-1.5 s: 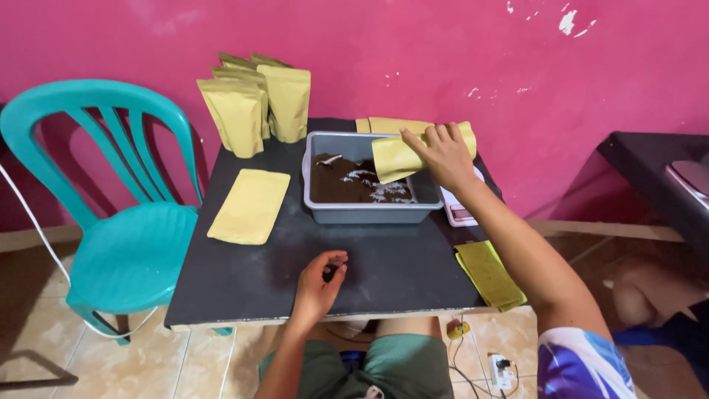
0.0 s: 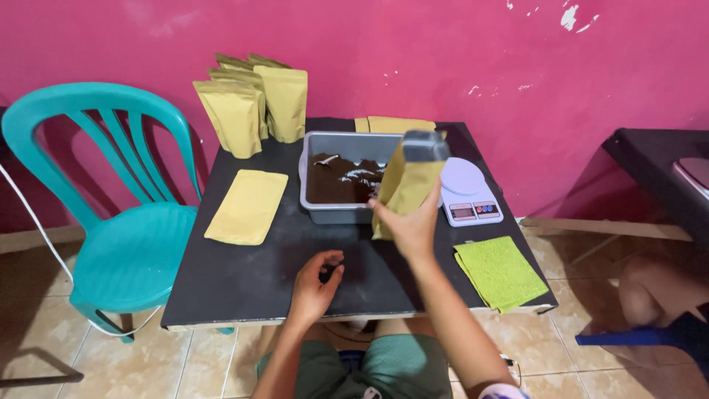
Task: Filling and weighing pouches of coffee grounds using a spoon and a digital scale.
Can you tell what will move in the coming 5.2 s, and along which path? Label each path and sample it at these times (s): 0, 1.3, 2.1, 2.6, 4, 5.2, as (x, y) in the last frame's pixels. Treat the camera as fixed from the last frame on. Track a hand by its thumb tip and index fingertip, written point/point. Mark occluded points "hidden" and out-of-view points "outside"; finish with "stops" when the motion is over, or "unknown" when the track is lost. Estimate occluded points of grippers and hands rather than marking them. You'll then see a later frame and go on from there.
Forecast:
open yellow stand-up pouch: (408, 184) (377, 229) (344, 202) (371, 232) (415, 190) (399, 211)
left hand: (342, 270)/(342, 256) (344, 269)/(338, 241) (353, 274)/(338, 234) (345, 278)/(338, 238) (343, 273)/(341, 242) (343, 274)/(341, 244)
right hand: (366, 206)/(428, 166) (386, 270)/(396, 239) (368, 243)/(387, 210) (365, 270)/(374, 245) (389, 242)/(398, 209) (380, 252)/(389, 219)

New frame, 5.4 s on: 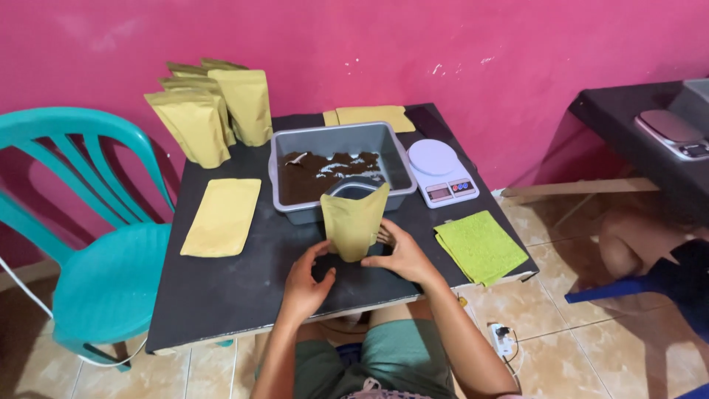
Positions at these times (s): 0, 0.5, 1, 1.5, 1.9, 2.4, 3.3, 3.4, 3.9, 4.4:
open yellow stand-up pouch: (353, 222) (392, 195) (453, 113) (443, 121) stops
right hand: (361, 268)/(366, 218) (415, 209)/(410, 210) (469, 125)/(465, 123) (474, 129)/(476, 119) (498, 157)/(500, 154) (485, 162)/(494, 158) (486, 167)/(485, 164) (485, 167)/(485, 164) (485, 164)/(484, 161) (478, 147)/(486, 130)

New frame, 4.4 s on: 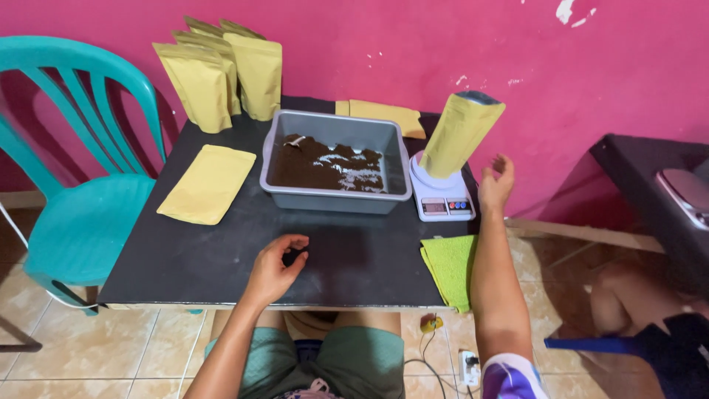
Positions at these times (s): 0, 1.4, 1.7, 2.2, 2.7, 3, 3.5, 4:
open yellow stand-up pouch: (459, 134) (337, 232) (338, 231) (340, 231) (340, 231) (341, 241) (374, 203) (351, 239)
left hand: (304, 257)/(308, 242) (300, 267)/(300, 243) (303, 265)/(302, 242) (296, 267)/(304, 246) (297, 264)/(302, 246) (297, 263)/(301, 248) (300, 265)/(300, 239) (303, 276)/(307, 243)
right hand: (486, 169)/(498, 154) (343, 261)/(343, 248) (345, 261)/(346, 248) (345, 261)/(346, 247) (342, 264)/(347, 242) (321, 282)/(338, 250) (337, 252)/(349, 233) (324, 282)/(341, 267)

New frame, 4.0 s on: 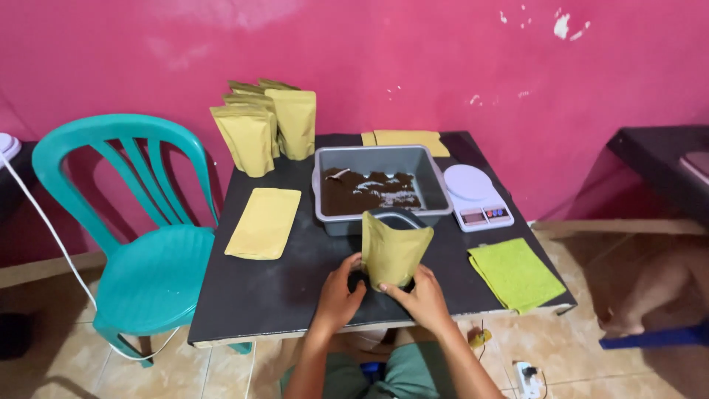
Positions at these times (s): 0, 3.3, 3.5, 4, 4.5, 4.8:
open yellow stand-up pouch: (393, 250) (384, 249) (410, 213) (376, 236) (377, 234) (417, 207)
left hand: (361, 288)/(360, 257) outside outside (364, 280)/(347, 248) (356, 287)/(347, 245) (346, 282)/(337, 245)
right hand: (383, 289)/(395, 275) (374, 277)/(389, 253) (391, 253)/(401, 235) (378, 283)/(388, 256) (367, 274)/(381, 254) (388, 248)/(400, 226)

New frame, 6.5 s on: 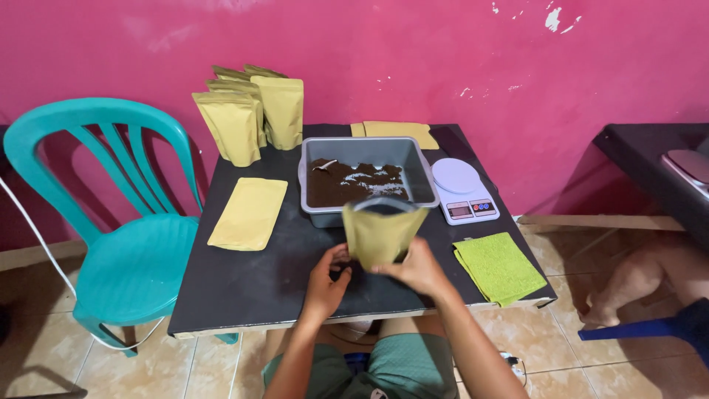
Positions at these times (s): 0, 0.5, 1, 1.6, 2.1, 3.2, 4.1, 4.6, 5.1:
open yellow stand-up pouch: (381, 234) (375, 241) (381, 215) (363, 213) (362, 209) (354, 201) (363, 203) (357, 190) (359, 199)
gray plastic tub of coffee grounds: (368, 177) (368, 177) (368, 177) (362, 149) (362, 152) (362, 152) (362, 147) stops
left hand: (350, 272)/(347, 247) (346, 259)/(338, 237) (350, 272)/(350, 231) (341, 213)/(353, 201) (327, 187)/(347, 197) (347, 238)/(347, 200) (363, 230)/(355, 204) (361, 226)/(351, 198) (357, 229)/(349, 204)
right hand: (372, 274)/(379, 246) (368, 281)/(371, 249) (371, 248)/(370, 220) (374, 254)/(365, 219) (363, 235)/(356, 207) (366, 243)/(363, 207) (372, 243)/(369, 201) (376, 238)/(366, 198) (375, 236)/(368, 190)

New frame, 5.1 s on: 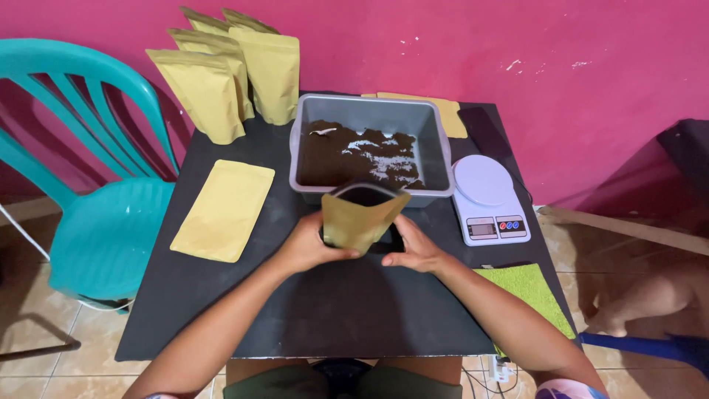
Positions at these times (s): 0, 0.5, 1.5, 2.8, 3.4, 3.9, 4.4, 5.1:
open yellow stand-up pouch: (360, 219) (358, 212) (362, 215) (399, 162) (353, 244) (367, 208) (354, 248) (360, 235)
left hand: (354, 261)/(347, 224) (353, 260)/(347, 225) (363, 267)/(357, 230) (388, 257)/(380, 199) (362, 277)/(351, 220) (369, 280)/(365, 224) (348, 301)/(346, 260) (198, 376)/(186, 331)
right hand: (376, 268)/(374, 204) (375, 267)/(372, 207) (383, 228)/(376, 195) (402, 215)/(385, 226) (400, 216)/(378, 227) (407, 212)/(382, 220) (382, 261)/(373, 234) (350, 280)/(355, 255)

